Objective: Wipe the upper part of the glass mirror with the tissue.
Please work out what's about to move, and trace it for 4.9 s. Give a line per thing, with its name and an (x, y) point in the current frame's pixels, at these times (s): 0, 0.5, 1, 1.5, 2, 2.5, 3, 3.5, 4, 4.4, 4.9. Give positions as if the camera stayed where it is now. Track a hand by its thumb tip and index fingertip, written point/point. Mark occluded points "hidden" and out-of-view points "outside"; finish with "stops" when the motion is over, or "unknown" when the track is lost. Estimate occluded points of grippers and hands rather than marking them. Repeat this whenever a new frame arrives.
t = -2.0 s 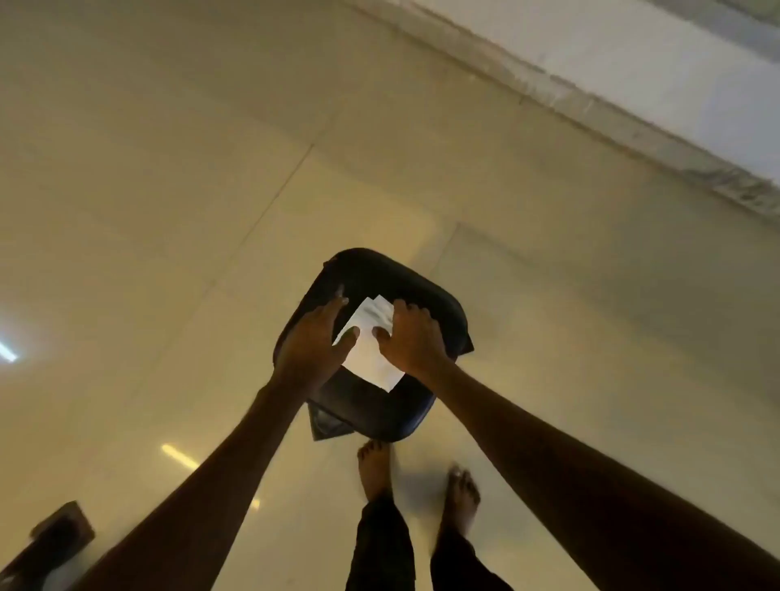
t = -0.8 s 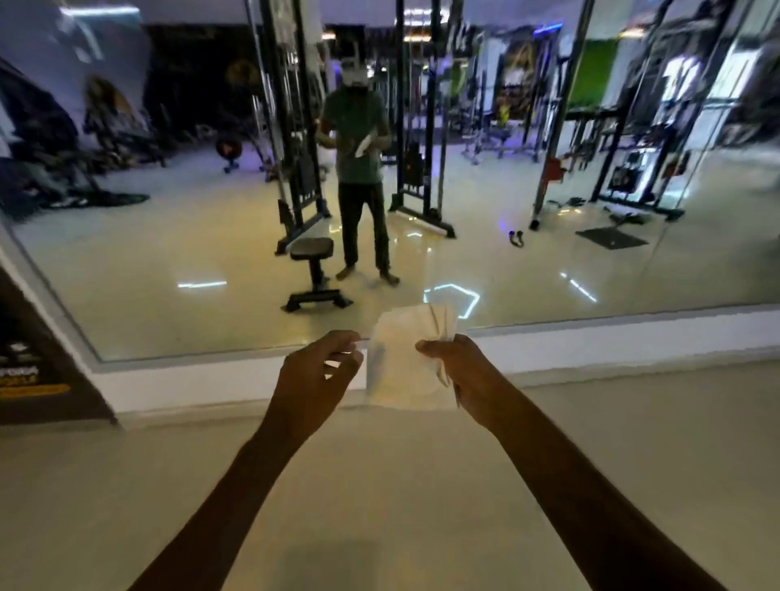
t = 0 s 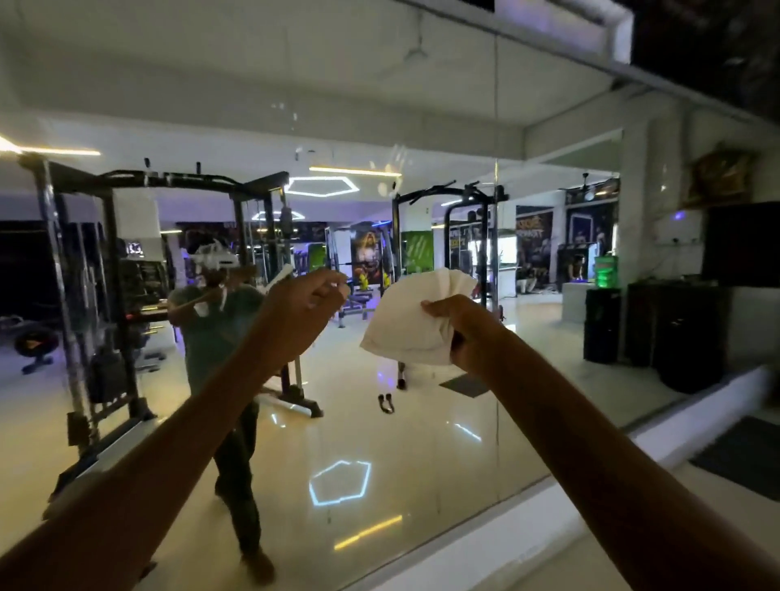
white paper tissue: (416, 318) (455, 238) (489, 167) (396, 168) (392, 166) (388, 165) (397, 144) (383, 110) (384, 136) (408, 149) (410, 168)
left hand: (339, 289)/(343, 281) (427, 216)/(424, 209) (439, 165)/(431, 152) (369, 131)/(356, 113) unknown
right hand: (417, 311)/(423, 305) (460, 233)/(465, 228) (486, 180)/(493, 168) (379, 181)/(382, 160) unknown

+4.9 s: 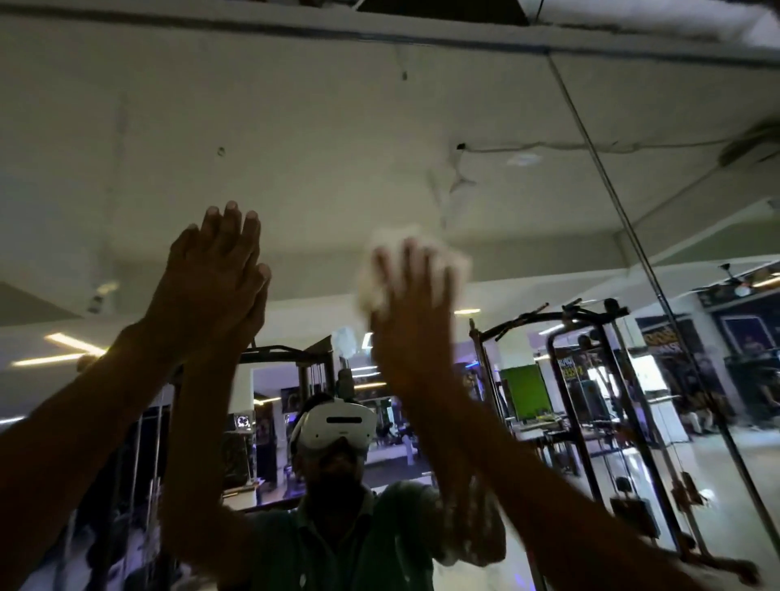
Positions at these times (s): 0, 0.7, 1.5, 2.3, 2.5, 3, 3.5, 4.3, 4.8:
white paper tissue: (412, 274) (399, 304) (382, 333) (401, 338) (491, 316) (565, 300) (593, 284) (489, 368) (458, 378)
left hand: (260, 269)/(249, 230) (250, 298)/(246, 245) (282, 304)/(252, 247) (255, 386)/(247, 255) (259, 303)/(245, 251) (334, 303)/(305, 249) (386, 301)/(372, 251) (409, 317)/(373, 253) (375, 308)/(357, 255)
right hand: (373, 296)/(389, 246) (381, 337)/(371, 286) (349, 313)/(385, 279) (368, 338)/(373, 286) (463, 289)/(498, 258) (554, 270)/(583, 254) (580, 259)/(608, 240) (464, 371)/(460, 314) (413, 385)/(424, 322)

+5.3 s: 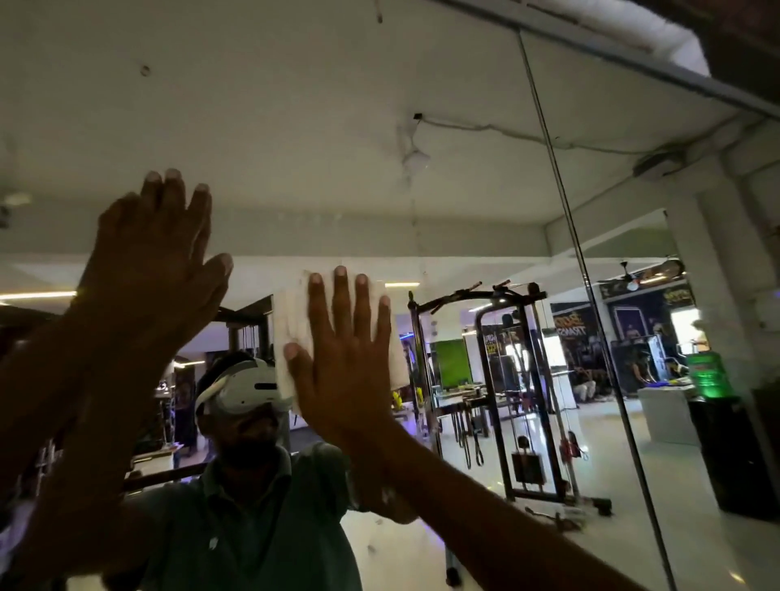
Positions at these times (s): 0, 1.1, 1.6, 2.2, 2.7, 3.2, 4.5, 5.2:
white paper tissue: (339, 336) (172, 248) (196, 261) (137, 247) (86, 207) (131, 207) (241, 156) (52, 232)
left hand: (223, 258)/(199, 187) (39, 255)/(14, 178) (57, 263)/(1, 188) outside outside outside outside outside
right hand: (290, 339)/(319, 279) (103, 261)/(132, 198) (145, 267)/(174, 207) (70, 259)/(102, 190) (17, 194)/(73, 139) (53, 187)/(122, 136) (183, 128)/(227, 95) outside

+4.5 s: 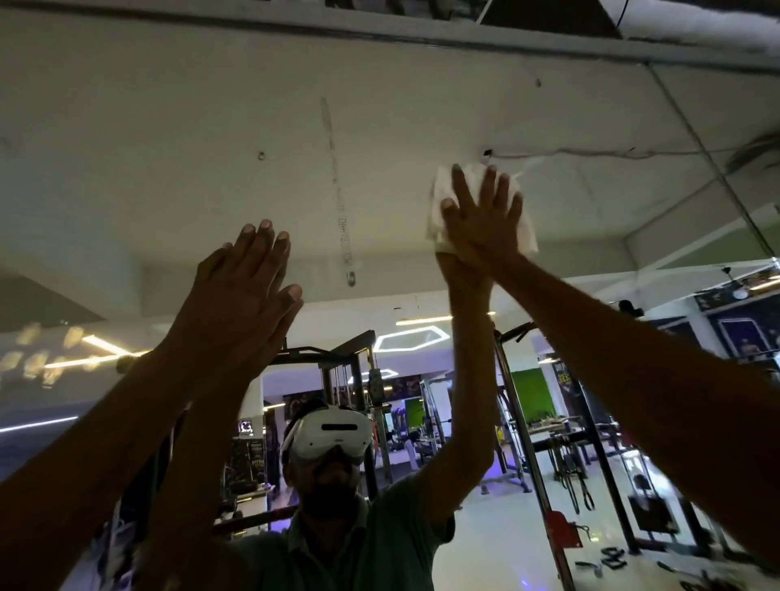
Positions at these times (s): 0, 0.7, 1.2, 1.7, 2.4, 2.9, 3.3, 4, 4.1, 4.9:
white paper tissue: (480, 212) (386, 285) (357, 203) (345, 156) (476, 253) (511, 350) (503, 387) (504, 284) (564, 259) (623, 402)
left hand: (297, 290)/(281, 240) (299, 283)/(282, 237) (291, 209)/(265, 164) (292, 214)/(269, 162) (296, 259)/(266, 210) (349, 312)/(328, 267) (422, 325)/(404, 278) (379, 351)/(347, 285) (382, 350)/(348, 285) (559, 350)/(528, 297)
right hand: (448, 198)/(462, 168) (349, 290)/(343, 242) (325, 200)/(316, 158) (310, 152)/(304, 116) (445, 245)/(446, 205) (478, 348)/(471, 300) (461, 397)/(457, 342) (476, 286)/(467, 244) (537, 246)/(540, 213) (583, 394)/(587, 346)

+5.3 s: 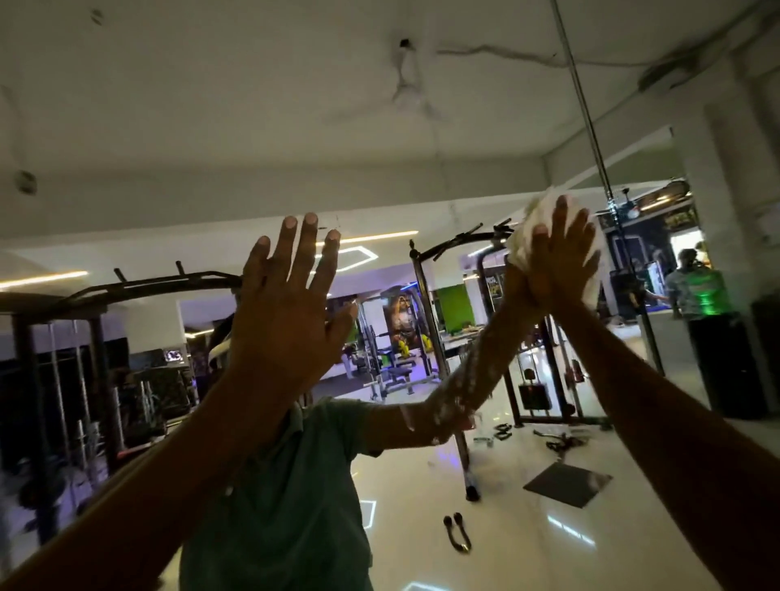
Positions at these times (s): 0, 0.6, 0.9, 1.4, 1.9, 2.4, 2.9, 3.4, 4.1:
white paper tissue: (555, 251) (601, 276) (509, 345) (426, 409) (292, 419) (171, 425) (371, 305) (353, 255) (10, 288)
left hand: (358, 291)/(331, 231) (421, 343)/(398, 281) (422, 342)/(397, 282) (342, 384)/(300, 316) (115, 457)/(47, 383) outside outside (31, 377)/outside outside
right hand: (554, 218)/(571, 204) (588, 257)/(617, 237) (482, 352)/(481, 300) (378, 425)/(397, 363) (239, 432)/(270, 361) (120, 407)/(183, 339) (340, 269)/(403, 247) (318, 210)/(381, 196) outside

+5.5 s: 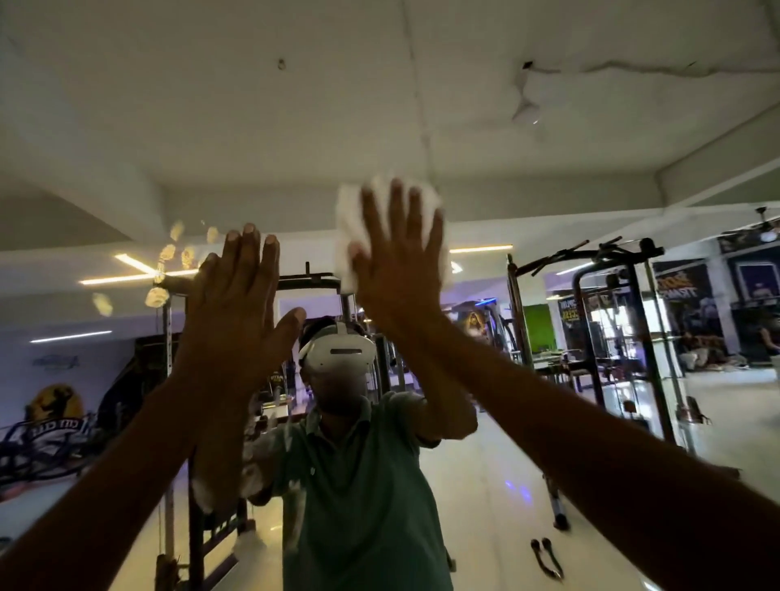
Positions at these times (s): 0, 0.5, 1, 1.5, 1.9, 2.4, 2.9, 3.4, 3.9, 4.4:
white paper tissue: (391, 236) (406, 276) (395, 320) (427, 319) (371, 364) (190, 379) (128, 313) (133, 308) (106, 343) (133, 347)
left hand: (301, 307)/(268, 239) (294, 343)/(259, 284) (265, 374)/(241, 312) (259, 388)/(235, 322) (169, 411)/(141, 352) (2, 314)/outside (17, 315)/outside (31, 313)/outside (9, 325)/outside (6, 348)/outside
right hand: (356, 238)/(375, 188) (375, 265)/(407, 220) (361, 312)/(394, 263) (385, 307)/(428, 264) (329, 377)/(343, 317) (140, 408)/(152, 333) (78, 331)/(91, 266) (75, 332)/(92, 262) (52, 375)/(53, 305) (90, 367)/(81, 304)

